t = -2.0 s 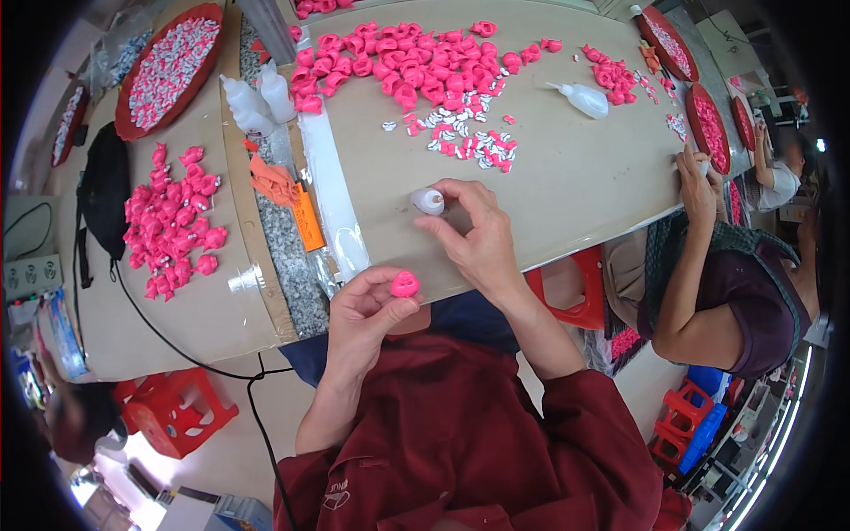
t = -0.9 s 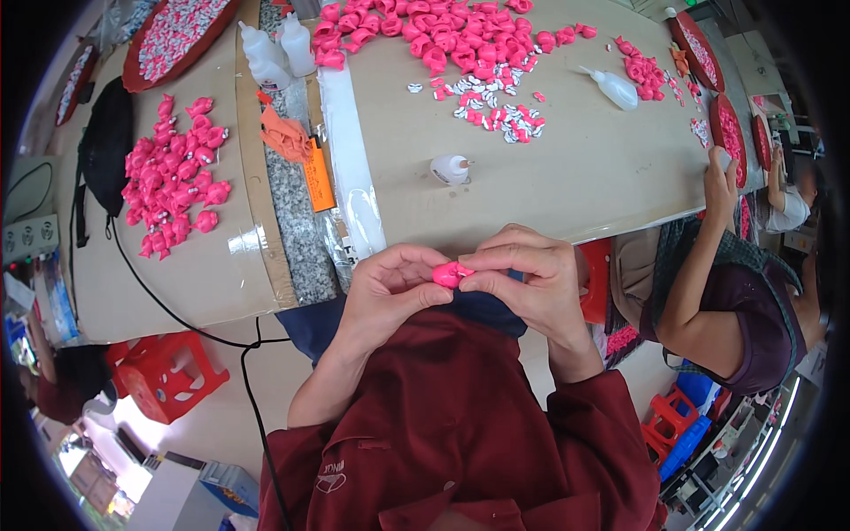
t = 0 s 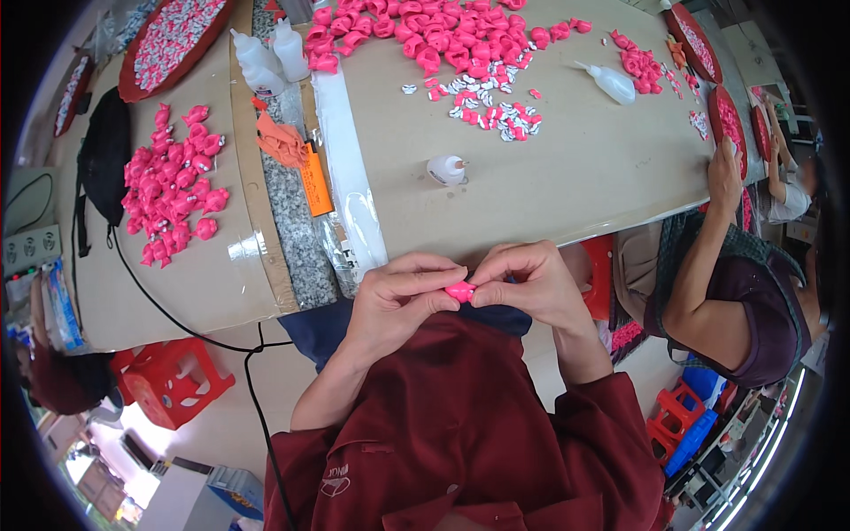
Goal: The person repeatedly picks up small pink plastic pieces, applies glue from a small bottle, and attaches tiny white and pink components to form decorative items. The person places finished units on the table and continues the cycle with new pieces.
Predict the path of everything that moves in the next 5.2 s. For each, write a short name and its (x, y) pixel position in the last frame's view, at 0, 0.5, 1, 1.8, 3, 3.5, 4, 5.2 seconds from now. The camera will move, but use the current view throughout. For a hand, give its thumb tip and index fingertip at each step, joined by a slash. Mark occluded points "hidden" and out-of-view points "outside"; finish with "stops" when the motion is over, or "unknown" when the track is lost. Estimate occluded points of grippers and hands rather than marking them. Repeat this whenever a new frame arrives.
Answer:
small translucent glue bottle: (448, 170) (448, 170) (448, 170) (448, 170) (448, 170) (448, 170) (448, 170) (506, 196)
pink plastic toy piece: (460, 291) (457, 295) (451, 304) (446, 287) (439, 298) (435, 304) hidden hidden
tiny pink and white component: hidden hidden (460, 306) hidden (446, 303) (443, 310) hidden hidden
left hand: (452, 303)/(463, 272) (449, 301)/(459, 276) (444, 306)/(454, 287) (443, 296)/(447, 266) (437, 305)/(438, 282) (429, 307)/(433, 288) (157, 186)/(138, 178) (454, 228)/(456, 180)
right hand: (476, 291)/(474, 282) (472, 295)/(471, 290) (466, 308)/(468, 300) (468, 286)/(463, 282) (455, 309)/(464, 296) (447, 313)/(458, 301) (435, 209)/(463, 159) (488, 205)/(513, 164)

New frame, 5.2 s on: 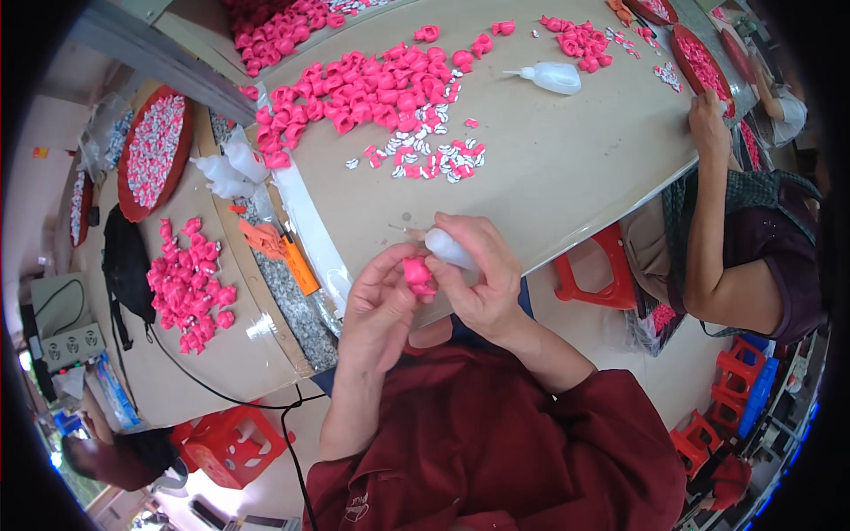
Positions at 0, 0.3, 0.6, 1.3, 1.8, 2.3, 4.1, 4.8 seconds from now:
small translucent glue bottle: (448, 247) (482, 274) (492, 324) (479, 317) (482, 316) (483, 317) (397, 227) (397, 227)
pink plastic toy piece: (418, 276) (412, 290) (409, 291) (405, 295) (400, 295) (403, 295) (409, 306) (418, 306)
left hand: (409, 287)/(407, 240) (412, 306)/(413, 269) (411, 308)/(406, 279) (412, 311)/(401, 284) (409, 312)/(398, 283) (410, 310)/(400, 283) (413, 321)/(410, 295) (419, 319)/(416, 294)
right hand: (439, 257)/(448, 214) (462, 287)/(475, 253) (469, 332)/(481, 293) (458, 331)/(467, 292) (462, 328)/(470, 290) (462, 330)/(469, 293) (497, 222)/(486, 210) (467, 240)/(463, 230)

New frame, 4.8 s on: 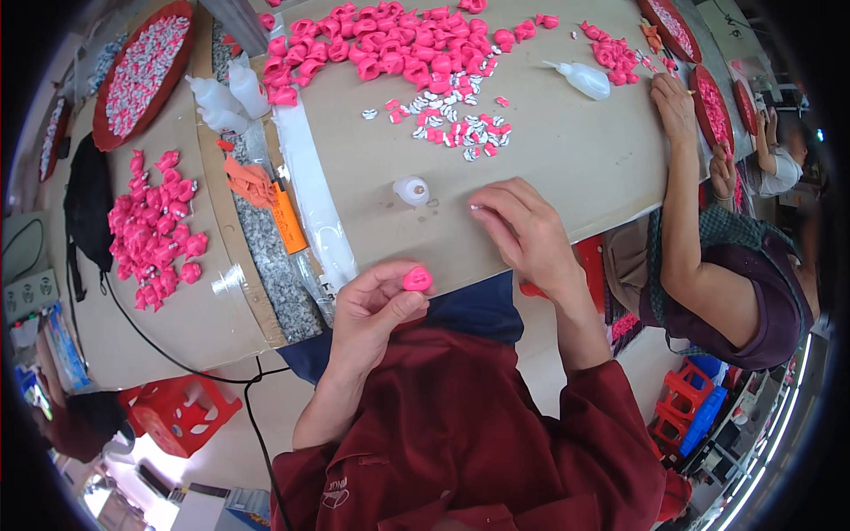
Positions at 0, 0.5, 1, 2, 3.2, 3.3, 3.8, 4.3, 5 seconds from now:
small translucent glue bottle: (412, 191) (412, 191) (412, 191) (412, 191) (412, 191) (412, 191) (412, 191) (412, 191) (460, 200)
pink plastic toy piece: (417, 280) (427, 283) (431, 283) (438, 298) (431, 341) (432, 337) (429, 308) (189, 238) hidden
tiny pink and white component: (475, 208) (440, 277) hidden hidden (440, 346) (441, 340) (440, 308) hidden hidden
left hand: (418, 295)/(416, 267) (429, 299)/(427, 265) (422, 297)/(431, 263) (434, 305)/(438, 277) (425, 338)/(436, 324) (427, 336)/(436, 317) (429, 315)/(429, 283) (197, 243)/(183, 226) (368, 64)/(368, 49)
right hand: (481, 217)/(480, 206) (452, 279)/(445, 270) (448, 292)/(441, 276) (455, 298)/(450, 293) (441, 351)/(452, 341) (441, 346)/(452, 335) (444, 315)/(443, 305) (427, 253)/(438, 223) (445, 214)/(462, 184)

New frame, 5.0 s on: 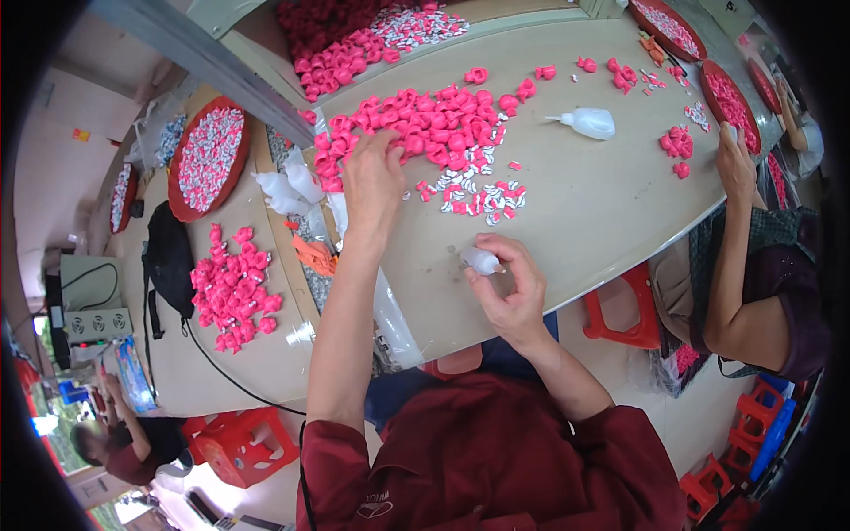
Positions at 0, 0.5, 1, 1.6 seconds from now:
small translucent glue bottle: (482, 260) (487, 255) (490, 252) (466, 293)
pink plastic toy piece: hidden hidden (408, 204) (429, 317)
left hand: (398, 150)/(396, 136) (387, 183)/(387, 163) (409, 217)/(403, 185) (430, 328)/(421, 296)
right hand: (475, 272)/(485, 245) (471, 267)/(484, 238) (477, 263)/(488, 235) (459, 305)/(466, 270)

